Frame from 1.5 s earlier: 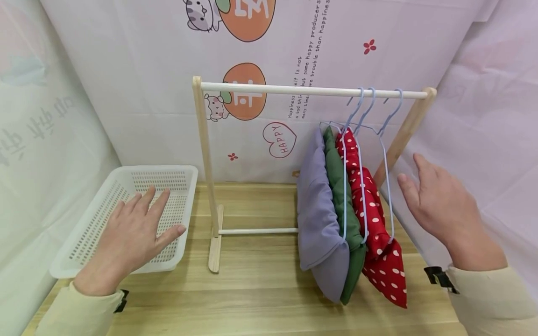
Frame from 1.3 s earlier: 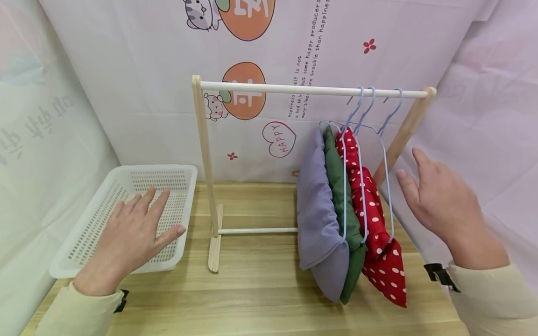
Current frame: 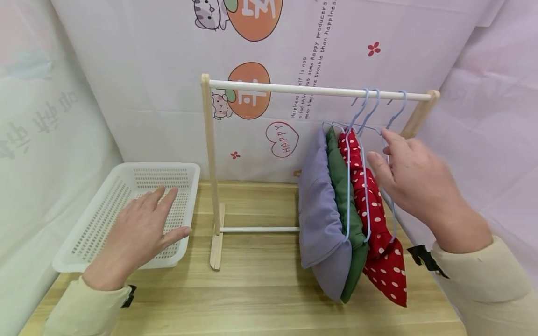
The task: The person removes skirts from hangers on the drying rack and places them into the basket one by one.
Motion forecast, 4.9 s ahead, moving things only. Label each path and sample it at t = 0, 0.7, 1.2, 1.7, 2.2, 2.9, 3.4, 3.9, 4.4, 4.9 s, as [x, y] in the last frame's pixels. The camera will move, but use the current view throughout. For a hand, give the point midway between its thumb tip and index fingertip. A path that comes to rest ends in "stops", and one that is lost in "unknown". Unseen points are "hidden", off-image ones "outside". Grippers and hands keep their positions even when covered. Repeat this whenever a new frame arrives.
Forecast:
left hand: [188, 209] [198, 208] [202, 207] [207, 199] [212, 189] [223, 176] [227, 173] [226, 168] stops
right hand: [382, 145] [362, 146] [360, 146] [357, 154] [351, 154] [351, 154] [352, 154] [352, 153] [351, 151] [350, 147]

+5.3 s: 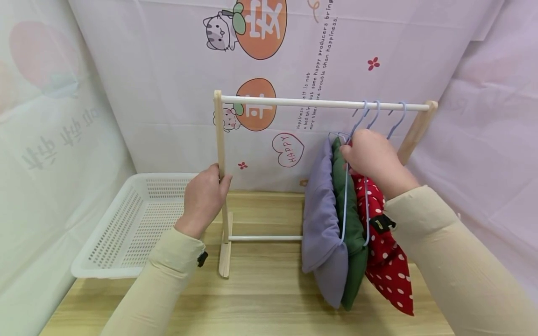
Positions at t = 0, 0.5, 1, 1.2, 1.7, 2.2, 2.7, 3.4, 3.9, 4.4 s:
lavender skirt: [322, 223] [319, 223] [317, 223] [316, 223] [312, 223] [309, 223] [304, 223] [298, 224] [294, 224] [290, 224]
light blue wire hanger: [346, 173] [342, 172] [339, 173] [336, 173] [331, 172] [328, 172] [323, 172] [316, 172] [312, 172] [308, 172]
right hand: [350, 154] [347, 155] [341, 154] [340, 154] [336, 154] [333, 155] [326, 155] [319, 154] [314, 153] [310, 152]

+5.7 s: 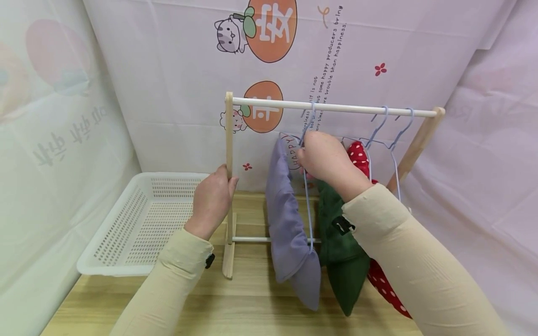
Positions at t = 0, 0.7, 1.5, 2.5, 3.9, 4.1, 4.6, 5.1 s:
lavender skirt: [288, 224] [283, 224] [278, 224] [274, 221] [278, 223] stops
light blue wire hanger: [305, 175] [299, 174] [294, 174] [290, 173] [295, 176] stops
left hand: [237, 173] [237, 173] [237, 172] [237, 173] [238, 175] [237, 174] [233, 176] [254, 195]
right hand: [309, 153] [302, 154] [297, 154] [290, 155] [289, 147] stops

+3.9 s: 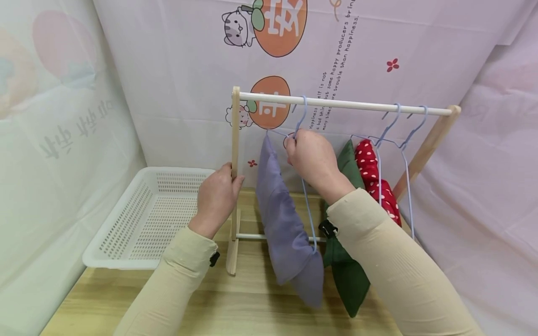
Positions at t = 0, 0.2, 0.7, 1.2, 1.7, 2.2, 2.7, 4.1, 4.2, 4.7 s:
left hand: [243, 172] [242, 172] [239, 174] [260, 193] [265, 206] [267, 214] [269, 219] [264, 214] stops

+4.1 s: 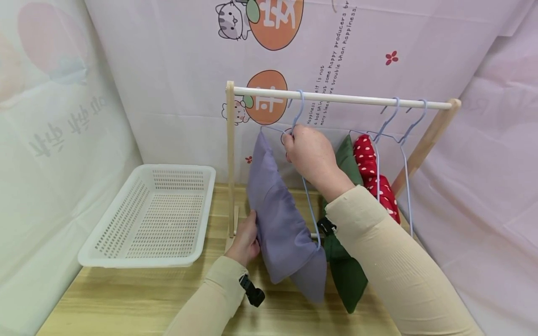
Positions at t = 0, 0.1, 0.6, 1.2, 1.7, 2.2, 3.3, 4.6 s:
lavender skirt: [282, 220] [281, 220] [281, 221] [282, 222] [284, 225] [287, 226] [295, 228] [287, 227]
left hand: [262, 212] [261, 211] [258, 210] [256, 203] [256, 194] [263, 192] [280, 188] [269, 169]

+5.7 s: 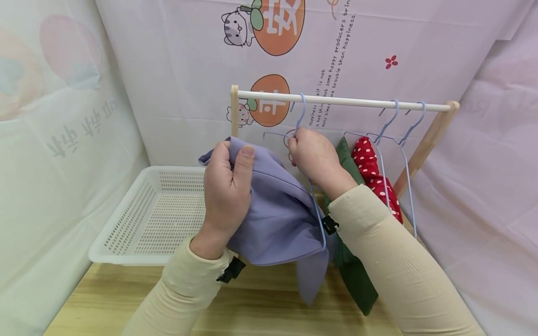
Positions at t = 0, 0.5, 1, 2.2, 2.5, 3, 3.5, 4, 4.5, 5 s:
lavender skirt: [276, 215] [272, 212] [270, 209] [266, 203] [264, 201] [260, 196] [256, 193] [252, 191] [246, 189] [246, 187]
left hand: [252, 151] [247, 150] [242, 147] [227, 140] [223, 139] [215, 136] [205, 131] [196, 128] [184, 126] [180, 126]

